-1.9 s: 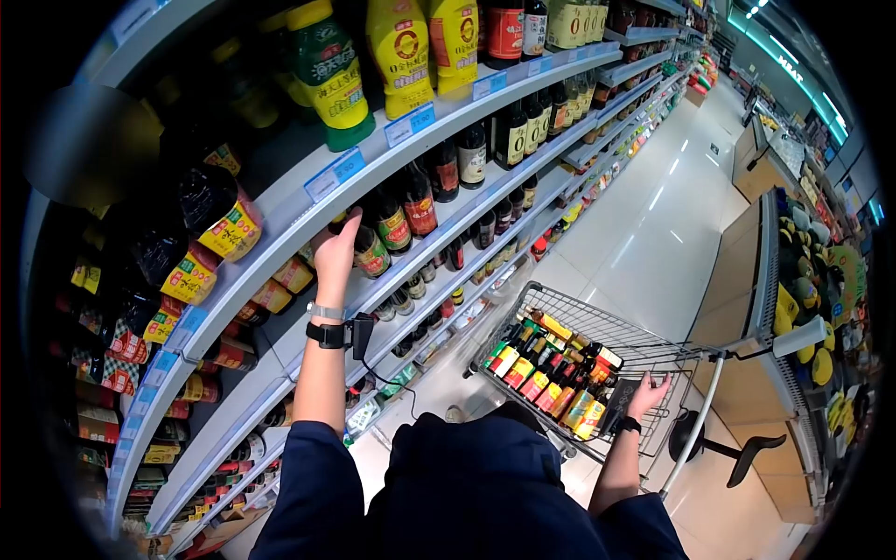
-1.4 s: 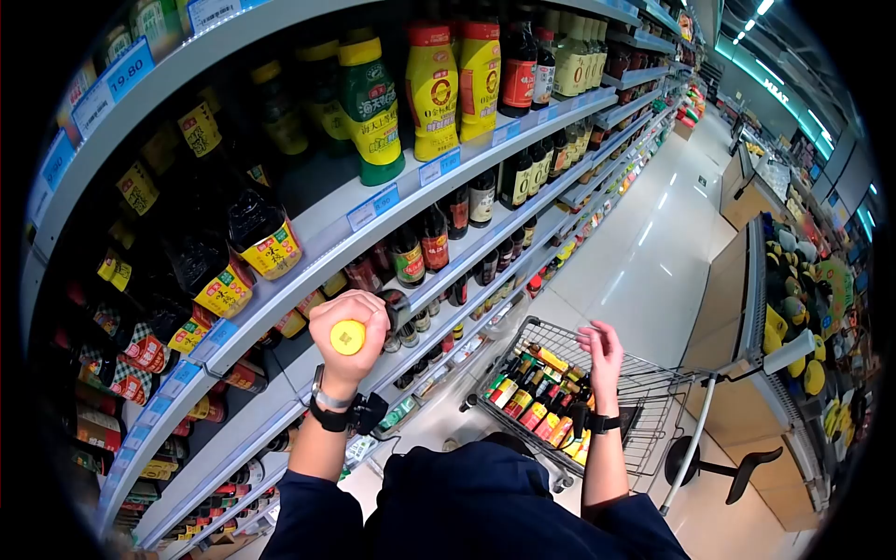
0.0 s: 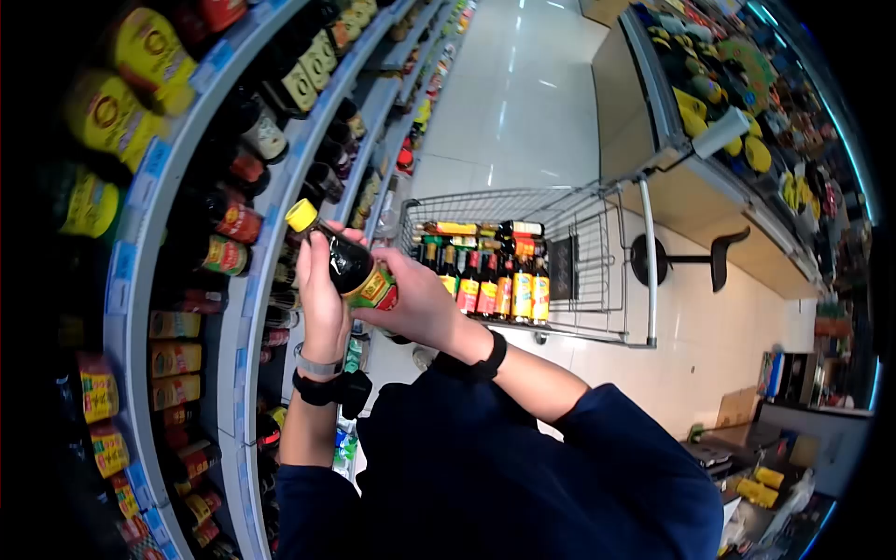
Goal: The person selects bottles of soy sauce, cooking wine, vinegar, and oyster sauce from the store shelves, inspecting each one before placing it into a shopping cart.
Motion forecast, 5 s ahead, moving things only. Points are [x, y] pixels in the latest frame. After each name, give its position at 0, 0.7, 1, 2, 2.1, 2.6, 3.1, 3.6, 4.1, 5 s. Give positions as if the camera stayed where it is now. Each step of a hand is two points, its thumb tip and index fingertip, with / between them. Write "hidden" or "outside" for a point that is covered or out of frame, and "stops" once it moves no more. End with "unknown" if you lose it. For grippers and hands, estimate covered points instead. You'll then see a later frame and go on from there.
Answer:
dark vinegar bottle with yellow cap and green label: [353, 269] [502, 269] [503, 281] [496, 291] [500, 283] stops
dark vinegar bottle with yellow cap and green label: [217, 253] [217, 253] [217, 253] [217, 253] [217, 253] [219, 259] [244, 352] [328, 317] [348, 291] [412, 269]
left hand: [313, 226]/[337, 221] [375, 288]/[380, 284] [365, 295]/[369, 295] [281, 304]/[275, 295] [233, 286]/[219, 275] [183, 234]/[178, 232] [197, 335]/[200, 341] [242, 241]/[281, 232] [302, 234]/[340, 233] [341, 275]/[345, 264]
right hand: [361, 310]/[372, 253] [493, 269]/[512, 268] [494, 279]/[509, 282] [490, 281]/[503, 283] [492, 271]/[505, 275] [519, 276]/[527, 274] [420, 267]/[415, 236] [342, 329]/[326, 299] [366, 277]/[346, 280] [406, 272]/[419, 265]

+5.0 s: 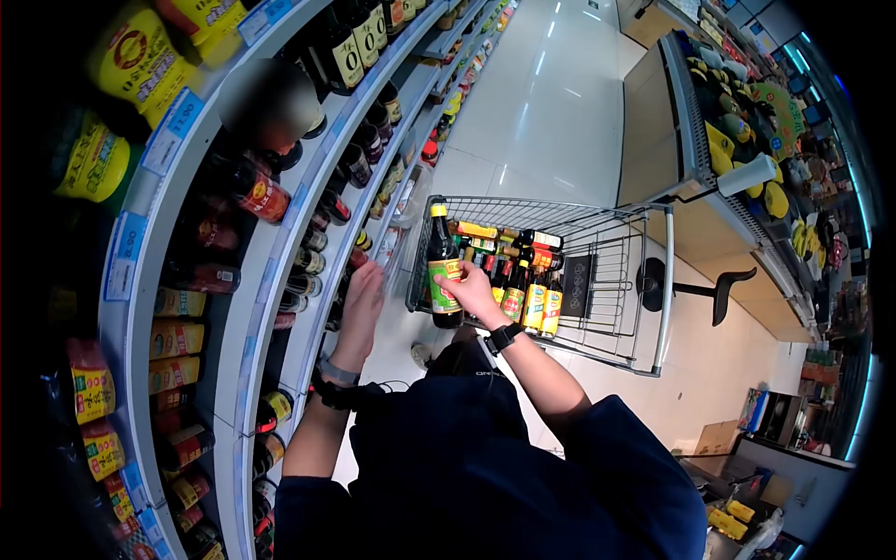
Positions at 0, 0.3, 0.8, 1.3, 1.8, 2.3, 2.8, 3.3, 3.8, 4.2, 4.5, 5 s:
dark vinegar bottle with yellow cap and green label: [444, 273] [491, 281] stops
dark vinegar bottle with red label: [256, 192] [256, 192] [256, 192] [256, 192] [256, 192] [256, 192] [256, 193] [249, 253] [338, 300] [361, 302] [377, 296] [425, 273]
left hand: [373, 272]/[375, 260] [336, 299]/[342, 292] [335, 306]/[342, 303] [353, 320]/[360, 318] [351, 323]/[358, 322] [281, 259]/[269, 247] [267, 179]/[248, 191] [270, 270]/[224, 214] [290, 272]/[335, 260] [318, 274]/[352, 265] [348, 267]/[369, 258] [402, 273]/[401, 252]
right hand: [437, 275]/[449, 268] [483, 276]/[502, 283] [486, 284]/[505, 287] [485, 287]/[502, 289] [484, 292]/[501, 298] [524, 298]/[529, 309] [542, 307]/[541, 312] [473, 263]/[468, 244] [372, 333]/[354, 307] [394, 329]/[374, 318] [405, 323]/[393, 308] [412, 270]/[423, 257]

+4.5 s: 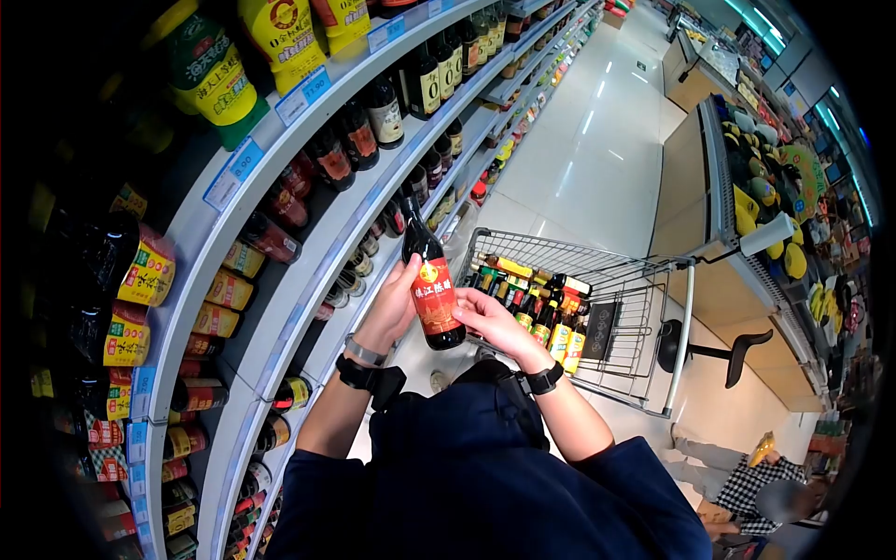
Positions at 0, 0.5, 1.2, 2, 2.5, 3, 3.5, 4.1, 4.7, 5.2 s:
dark vinegar bottle with red label: [431, 284] [481, 258] [500, 293] [492, 290] [573, 178] stops
metal wire shopping cart: [571, 315] [571, 315] [571, 315] [571, 315] [571, 315] [570, 314] [578, 299] [594, 256] [598, 228] [593, 225]
left hand: [413, 253]/[430, 251] [455, 270]/[455, 255] [366, 312]/[376, 311] [360, 350]/[372, 351] [366, 326]/[370, 320] [400, 271]/[409, 270] [399, 260]/[410, 262] [430, 197]/[436, 198] [373, 128]/[375, 127] [378, 80]/[367, 89]
right hand: [452, 309]/[442, 299] [461, 274]/[472, 267] [494, 304]/[509, 313] [491, 304]/[510, 310] [516, 323]/[520, 330] [519, 353]/[528, 357] [530, 331]/[539, 338] [555, 277]/[556, 285] [574, 260]/[568, 255] [570, 261]/[568, 257]

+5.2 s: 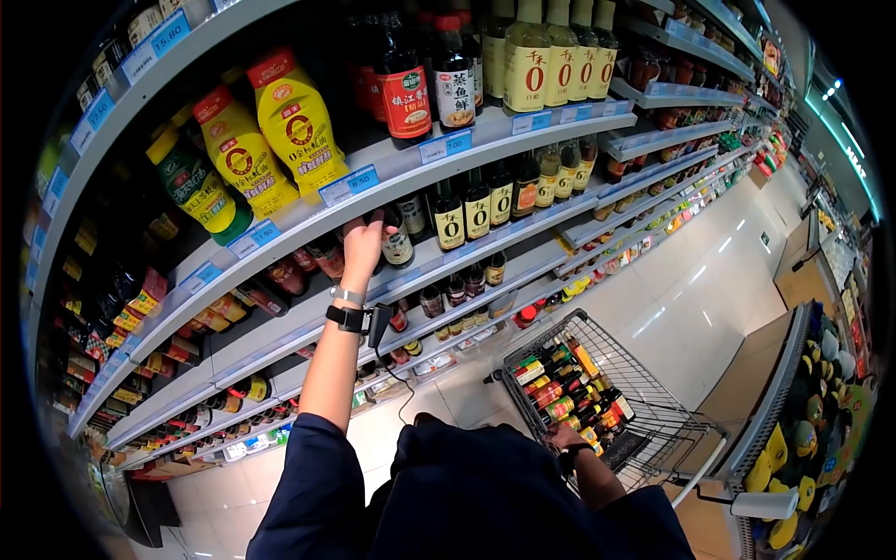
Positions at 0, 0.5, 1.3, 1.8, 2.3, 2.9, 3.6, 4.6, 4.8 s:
dark vinegar bottle with white label: [395, 241] [399, 242] [454, 328] [418, 329] [416, 346] [533, 350] [536, 373] stops
left hand: [381, 209]/[377, 209] [412, 227]/[400, 215] [426, 241]/[446, 246] [381, 278]/[419, 286] [386, 296]/[416, 304] [480, 310]/[486, 304] [388, 375]/[391, 371] [395, 352]/[394, 351] [398, 342]/[399, 339]
right hand: [544, 434]/[549, 427] [554, 410]/[552, 411] [466, 328]/[439, 331] [432, 326]/[413, 327] [409, 354]/[427, 338] [536, 340]/[550, 326] [540, 355]/[568, 359] [539, 367]/[560, 371] [540, 369]/[562, 371]

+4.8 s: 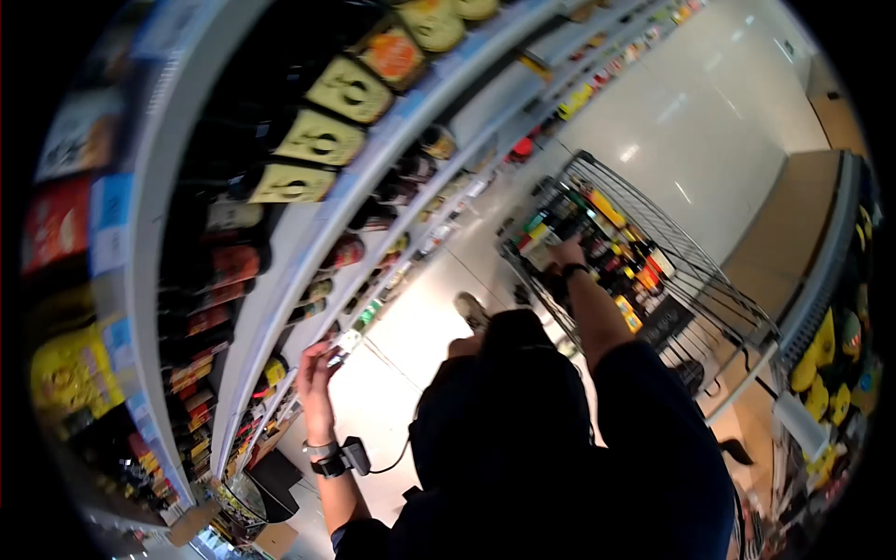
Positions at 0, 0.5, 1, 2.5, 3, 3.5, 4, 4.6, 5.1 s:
green oyster sauce squeeze bottle: [92, 395] [92, 395] [89, 396] [470, 360] [643, 259] [648, 275] [650, 268] hidden hidden
left hand: [324, 355]/[327, 342] [186, 443]/[171, 429] [100, 425]/[84, 414] [475, 396]/[493, 351] [556, 312]/[539, 244] [432, 350]/[431, 327] [405, 344]/[406, 330] [308, 383]/[307, 372] [232, 457]/[224, 441]
right hand: [547, 241]/[577, 235] [520, 225]/[519, 215] [112, 453]/[64, 426] [493, 413]/[485, 382] [644, 278]/[649, 270] [650, 294]/[661, 290] [663, 266]/[665, 263] [641, 253]/[640, 255] [372, 254]/[364, 218]

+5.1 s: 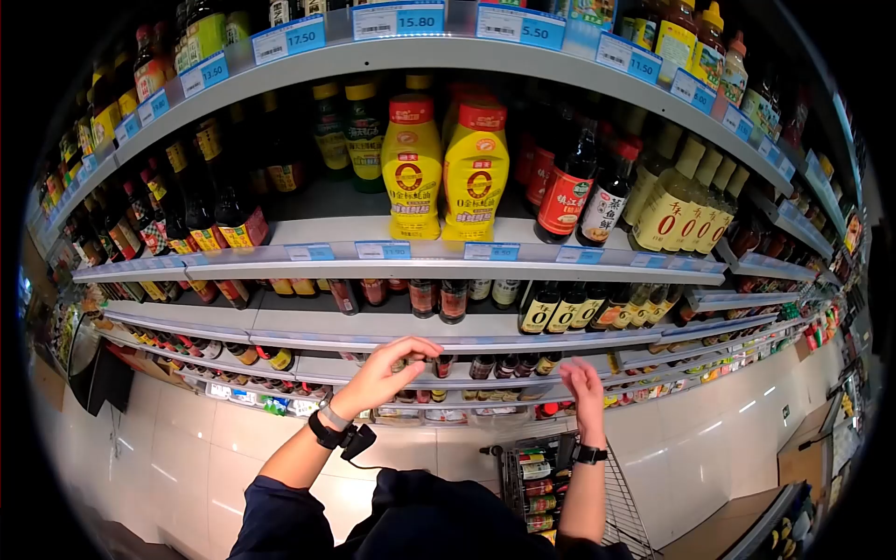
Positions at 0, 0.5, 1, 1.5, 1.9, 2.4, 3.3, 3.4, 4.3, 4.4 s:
yellow squeeze bottle with red cap: [410, 169] [410, 169] [415, 164] [364, 212] [396, 294] [481, 379] [575, 429] stops
yellow squeeze bottle with red cap: [475, 171] [475, 171] [479, 174] [502, 247] [471, 319] [524, 398] [599, 440] stops
left hand: [421, 361]/[435, 350] [400, 192]/[375, 154] [421, 202]/[407, 184] [399, 227]/[392, 202] [403, 336]/[390, 292] [489, 386]/[494, 371] [576, 408]/[575, 412] [579, 411]/[578, 416] [575, 413]/[572, 420] [574, 413]/[570, 420]
right hand: [575, 369]/[573, 356] [484, 206]/[531, 162] [462, 204]/[492, 181] [444, 250]/[487, 212] [444, 345]/[480, 313] [532, 394]/[524, 386] [612, 440]/[599, 431] stops

